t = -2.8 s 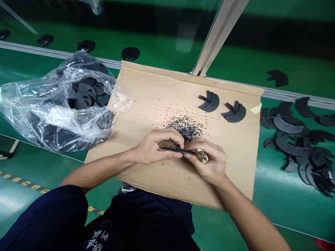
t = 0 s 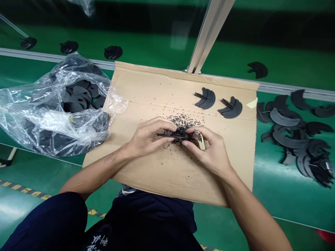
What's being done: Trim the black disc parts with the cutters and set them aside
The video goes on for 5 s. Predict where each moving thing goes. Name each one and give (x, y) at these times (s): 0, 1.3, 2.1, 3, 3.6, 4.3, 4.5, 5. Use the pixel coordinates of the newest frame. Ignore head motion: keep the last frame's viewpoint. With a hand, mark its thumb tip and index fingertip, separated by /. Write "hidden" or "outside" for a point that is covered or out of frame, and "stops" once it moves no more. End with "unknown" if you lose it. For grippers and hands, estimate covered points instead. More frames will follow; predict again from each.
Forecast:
yellow-handled cutters: (199, 139) (197, 142) (192, 138) (197, 133) (214, 131) (218, 129) (210, 133) (205, 134)
black round disc assembly: (174, 137) (178, 148) (161, 58) (147, 53) stops
black crescent part with stem: (258, 69) (258, 69) (258, 69) (235, 74) (194, 126) (192, 132) (188, 137) (186, 138)
small black disc: hidden hidden hidden hidden hidden (147, 113) (176, 131) (174, 133)
left hand: (175, 139)/(178, 131) (175, 144)/(185, 141) (166, 63)/(165, 58) (236, 70)/(239, 72) (120, 99)/(120, 104) (134, 110)/(145, 106) (179, 133)/(179, 120) (178, 134)/(184, 117)
right hand: (185, 138)/(186, 134) (193, 137)/(190, 138) (197, 138)/(189, 136) (205, 136)/(201, 122) (198, 127)/(200, 123) (198, 129)/(206, 132) (193, 133)/(199, 132) (188, 134)/(192, 134)

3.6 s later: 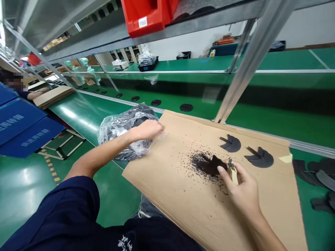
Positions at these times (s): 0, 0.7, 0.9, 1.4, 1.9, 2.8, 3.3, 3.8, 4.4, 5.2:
yellow-handled cutters: (232, 172) (235, 171) (228, 172) (224, 172) (222, 175) (219, 186) (225, 179) (211, 177) (214, 175) (203, 190)
black crescent part with stem: (215, 165) (213, 170) (209, 173) (207, 173) (205, 173) (203, 175) (201, 169) (198, 171) (197, 168) (197, 172)
small black disc: hidden (181, 144) (199, 163) (197, 165) (195, 167) (194, 172) (192, 166) (190, 169) (189, 167) (192, 171)
left hand: (162, 133)/(161, 136) (175, 140)/(180, 140) (202, 165)/(202, 155) (200, 167)/(206, 154) (199, 169)/(208, 159) (201, 176)/(207, 169) (200, 171)/(206, 164) (200, 175)/(204, 168) (200, 175)/(204, 168) (193, 166)/(203, 169)
right hand: (218, 164)/(220, 163) (218, 166)/(226, 172) (213, 167)/(219, 170) (208, 168)/(213, 170) (208, 171)/(211, 170) (209, 178)/(206, 176) (209, 173)/(209, 171) (209, 173)/(207, 170) (217, 172)/(211, 171) (204, 181)/(202, 180)

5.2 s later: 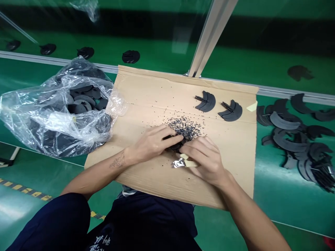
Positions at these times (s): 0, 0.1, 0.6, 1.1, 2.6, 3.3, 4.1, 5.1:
yellow-handled cutters: (183, 162) (204, 156) (193, 144) (192, 145) (186, 144) (186, 148) (210, 140) (211, 136)
black crescent part with stem: (175, 145) (179, 146) (178, 147) (178, 146) hidden (147, 63) stops
black crescent part with stem: (300, 73) (300, 73) (300, 73) (300, 73) (300, 73) (317, 80) (198, 179) (200, 152)
left hand: (170, 137)/(182, 137) (167, 137)/(182, 138) (174, 143)/(184, 139) (177, 145)/(185, 141) (220, 98)/(209, 101) (285, 80)/(290, 81) (167, 140)/(172, 137) (167, 127)/(171, 126)
right hand: (183, 151)/(182, 151) (187, 151)/(188, 148) (194, 137)/(191, 136) (196, 137)/(193, 138) (196, 143)/(192, 142) (193, 142)/(191, 144) (192, 140)/(197, 140) (193, 133)/(202, 138)

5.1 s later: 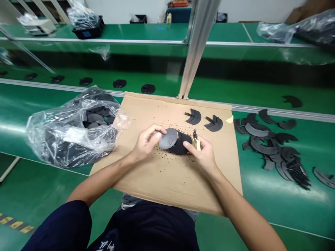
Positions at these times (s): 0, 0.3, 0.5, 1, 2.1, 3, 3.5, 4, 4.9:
yellow-handled cutters: (196, 141) (192, 142) (192, 142) (191, 145) (187, 155) (187, 154) (185, 156) (191, 147) (181, 150)
black crescent part with stem: (181, 144) (180, 145) (179, 145) (178, 145) (172, 151) (170, 150) (168, 161) (169, 145) (170, 150)
small black disc: (168, 139) (170, 141) (169, 142) (168, 143) (165, 150) (163, 152) (162, 162) (162, 145) (162, 150)
left hand: (162, 135)/(165, 134) (172, 143)/(171, 132) (171, 143)/(169, 134) (172, 143)/(175, 136) (171, 151)/(175, 145) (173, 155)/(175, 148) (171, 154)/(173, 156) (171, 148)/(173, 141) (171, 152)/(175, 143)
right hand: (182, 139)/(190, 144) (178, 141)/(182, 142) (178, 141)/(182, 142) (177, 143)/(181, 145) (176, 153)/(175, 151) (175, 152)/(175, 150) (173, 156)/(174, 154) (180, 145)/(178, 142) (183, 144)/(179, 143)

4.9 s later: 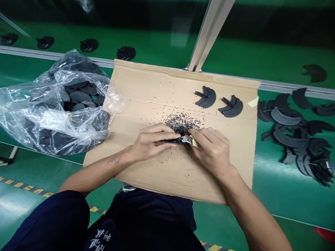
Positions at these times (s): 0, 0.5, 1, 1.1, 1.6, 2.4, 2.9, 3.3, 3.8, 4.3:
yellow-handled cutters: (189, 141) (193, 135) (198, 143) (194, 147) (191, 141) (191, 143) (193, 142) (194, 132) (190, 136) (185, 142)
black crescent part with stem: (175, 141) (177, 141) (181, 138) (179, 138) (180, 144) (182, 146) (182, 144) (172, 124) (176, 53) hidden
small black disc: (166, 142) (166, 140) (169, 136) (170, 136) (170, 141) (171, 143) (171, 141) (163, 122) hidden hidden
left hand: (177, 145)/(184, 135) (180, 144)/(184, 135) (175, 138)/(175, 131) (173, 138)/(179, 133) (170, 140)/(182, 136) (173, 142)/(183, 139) (177, 145)/(184, 138) (161, 107)/(172, 114) (174, 53)/(174, 49) (250, 103)/(242, 102)
right hand: (193, 134)/(187, 132) (196, 133)/(189, 130) (186, 140)/(185, 138) (187, 142)/(183, 141) (195, 135)/(187, 132) (193, 134)/(191, 131) (196, 134)/(191, 135) (198, 131)/(195, 127) (195, 136)/(193, 135) (194, 140)/(191, 141)

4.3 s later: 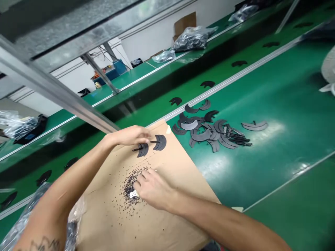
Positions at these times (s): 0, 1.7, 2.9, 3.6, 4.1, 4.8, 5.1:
yellow-handled cutters: (134, 194) (135, 170) (133, 175) (131, 180) (131, 182) (133, 182) (131, 189)
black crescent part with stem: (176, 101) (161, 158) (158, 169) (161, 174) stops
small black disc: hidden (51, 208) (88, 187) (115, 192) stops
left hand: (148, 139)/(150, 139) (41, 221)/(48, 215) (86, 190)/(82, 176) (118, 190)/(118, 181) (116, 191)/(121, 182) (116, 192)/(120, 182) (116, 197)/(119, 186)
right hand: (140, 185)/(141, 187) (121, 178)/(131, 169) (119, 183)/(131, 176) (117, 189)/(130, 183) (117, 189)/(129, 185) (120, 190)/(128, 185) (121, 193)/(119, 188)

